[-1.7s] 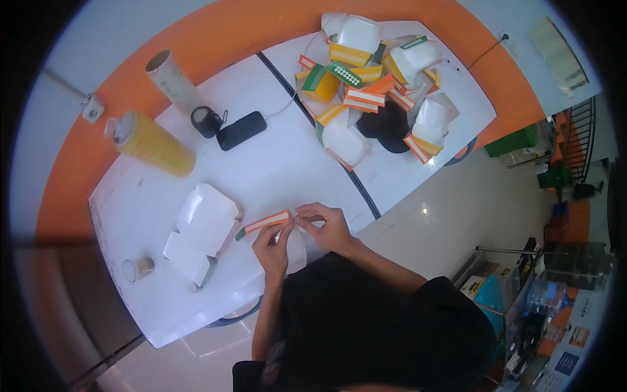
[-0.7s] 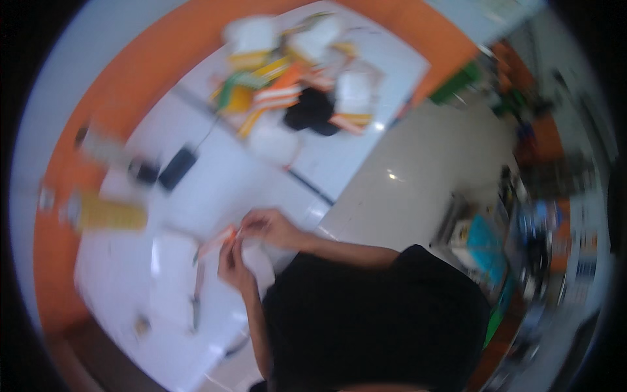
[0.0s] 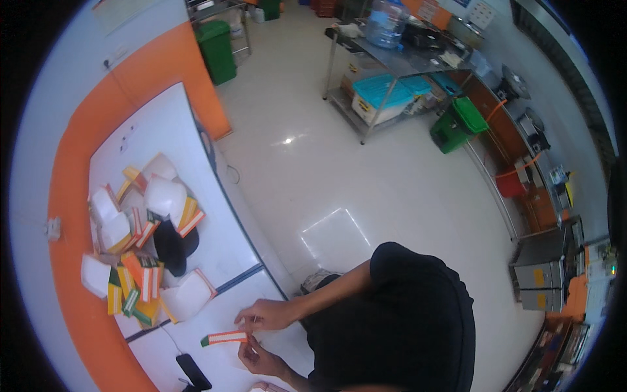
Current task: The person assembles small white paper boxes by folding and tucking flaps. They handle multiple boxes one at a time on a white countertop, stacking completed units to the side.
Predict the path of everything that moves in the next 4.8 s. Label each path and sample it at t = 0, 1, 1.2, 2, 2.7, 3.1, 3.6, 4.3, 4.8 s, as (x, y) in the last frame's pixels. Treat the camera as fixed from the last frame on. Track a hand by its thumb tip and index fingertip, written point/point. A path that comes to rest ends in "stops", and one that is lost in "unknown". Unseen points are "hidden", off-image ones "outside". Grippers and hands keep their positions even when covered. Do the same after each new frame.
white paper box with orange, yellow and green print: (231, 340) (291, 312) (315, 294) (341, 302) (276, 333) (212, 342) stops
white paper box with orange, yellow and green print: outside outside outside outside outside outside outside outside (299, 376)
left hand: (252, 341)/(250, 341) (331, 308)/(330, 304) (347, 304)/(345, 300) (370, 312)/(367, 304) (301, 350)/(290, 341) outside outside (286, 386)/(282, 390) (294, 367)/(293, 367)
right hand: (242, 328)/(234, 319) (338, 304)/(337, 299) (359, 302)/(358, 296) (377, 312)/(379, 306) (304, 313)/(284, 308) (227, 329)/(205, 315) outside/(278, 389) (275, 381)/(270, 384) (291, 355)/(284, 354)

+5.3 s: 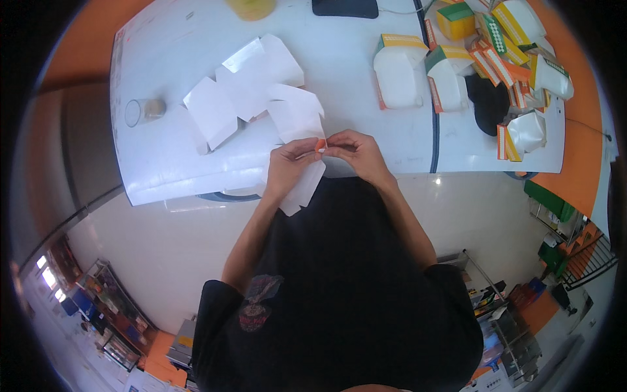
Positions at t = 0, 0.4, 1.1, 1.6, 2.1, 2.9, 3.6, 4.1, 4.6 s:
white paper box with orange, yellow and green print: (298, 139) (299, 139) (304, 141) (290, 161) (285, 157) (281, 143) (306, 143) (361, 103) (326, 125)
left hand: (319, 155)/(318, 142) (321, 154)/(319, 143) (332, 157)/(329, 141) (323, 119)/(322, 113) (334, 134)/(333, 127) (349, 147)/(349, 140) (344, 207)/(353, 202) (344, 141)/(345, 128) (332, 155)/(336, 145)
right hand: (328, 151)/(327, 143) (329, 148)/(328, 142) (329, 139)/(337, 125) (345, 127)/(347, 113) (348, 127)/(349, 119) (389, 97)/(370, 92) (385, 143)/(380, 138) (359, 128)/(355, 130) (339, 147)/(337, 150)

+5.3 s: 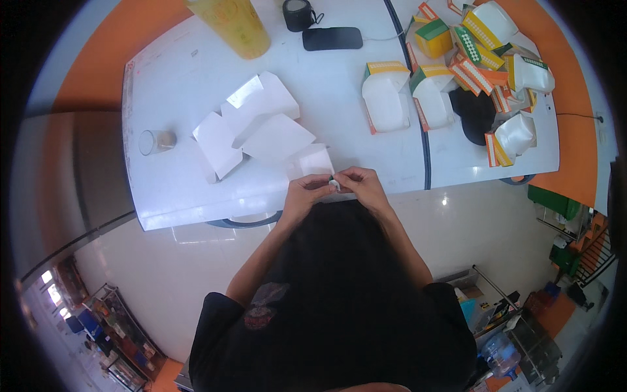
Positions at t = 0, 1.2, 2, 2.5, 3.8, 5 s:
white paper box with orange, yellow and green print: (294, 152) (300, 153) (306, 169) (304, 158) (314, 145) (307, 154)
left hand: (333, 189)/(331, 179) (321, 159)/(321, 154) (329, 167)/(329, 160) (331, 165)/(331, 156) (325, 162)/(326, 154) (320, 156)/(320, 148)
right hand: (338, 177)/(335, 178) (338, 162)/(337, 154) (333, 161)/(331, 152) (342, 160)/(342, 149) (351, 148)/(352, 137) (335, 155)/(337, 146)

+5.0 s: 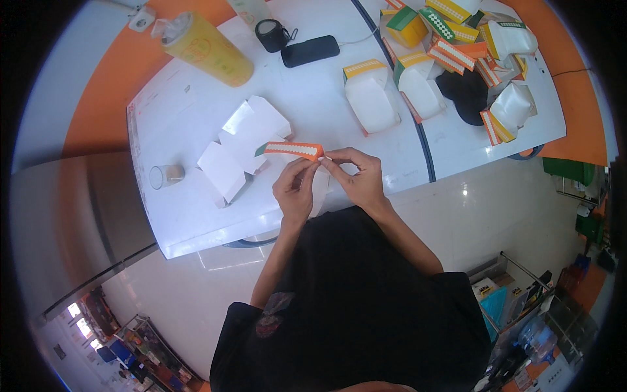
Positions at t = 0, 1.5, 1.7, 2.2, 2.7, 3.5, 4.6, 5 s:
white paper box with orange, yellow and green print: (299, 167) (314, 168) (308, 178) (302, 183) (302, 181) (387, 107) stops
left hand: (314, 167)/(312, 158) (342, 200)/(341, 192) (341, 207)/(344, 196) (339, 208)/(341, 203) (320, 185)/(330, 173) (269, 161)/(264, 152) (262, 160)/(263, 148) (245, 152)/(247, 143)
right hand: (325, 163)/(326, 154) (356, 193)/(353, 188) (351, 200)/(351, 195) (345, 203)/(343, 198) (341, 185)/(335, 169) (369, 144)/(370, 136) (314, 184)/(312, 176) (313, 185)/(311, 176)

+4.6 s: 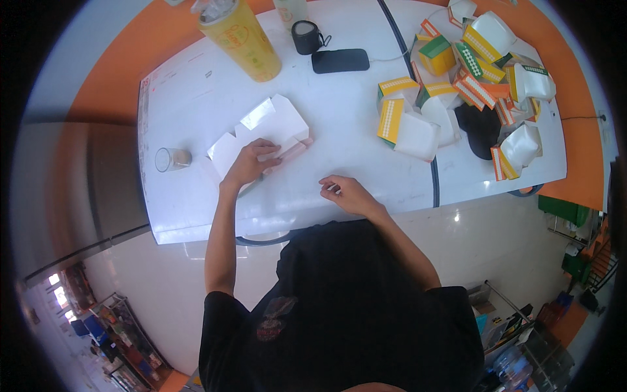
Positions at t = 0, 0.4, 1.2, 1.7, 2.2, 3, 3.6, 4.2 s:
white paper box with orange, yellow and green print: (258, 137) (253, 133) (329, 180) (329, 175) (327, 179) (314, 187) (317, 198) (319, 199)
flat white paper box blank: hidden hidden (330, 187) (335, 170) stops
left hand: (276, 161)/(278, 149) (261, 150)/(264, 141) (339, 214)/(349, 197) (330, 198)/(331, 193) (335, 211)/(333, 201) (334, 203)/(332, 190) (340, 181)/(337, 173) (335, 186)/(335, 181)
right hand: (324, 193)/(322, 185) (323, 194)/(321, 184) (363, 194)/(363, 198) (365, 189)/(377, 197) (346, 196)/(346, 186) (339, 200)/(340, 188) (341, 188)/(347, 177) (346, 191)/(347, 181)

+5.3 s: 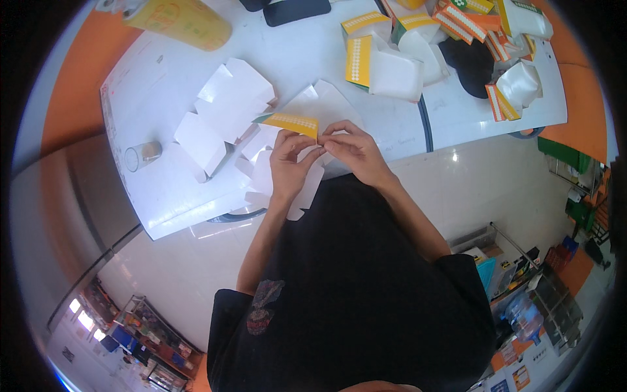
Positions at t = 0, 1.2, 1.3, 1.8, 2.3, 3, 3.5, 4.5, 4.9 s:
white paper box with orange, yellow and green print: (290, 157) (273, 160) (269, 160) (266, 166) (274, 165) (285, 172) (284, 169) (275, 148) (279, 146)
left hand: (319, 146)/(316, 138) (316, 184)/(314, 171) (316, 189)/(314, 174) (318, 188)/(312, 173) (300, 151)/(297, 149) (306, 163)/(303, 154) (307, 163)/(306, 154) (293, 141)/(288, 132) (298, 147)/(293, 140)
right hand: (328, 147)/(322, 141) (329, 177)/(322, 164) (325, 180)/(318, 166) (319, 180)/(315, 174) (314, 167)/(314, 154) (317, 154)/(316, 144) (316, 156)/(315, 148) (315, 148)/(307, 134) (317, 142)/(314, 126)

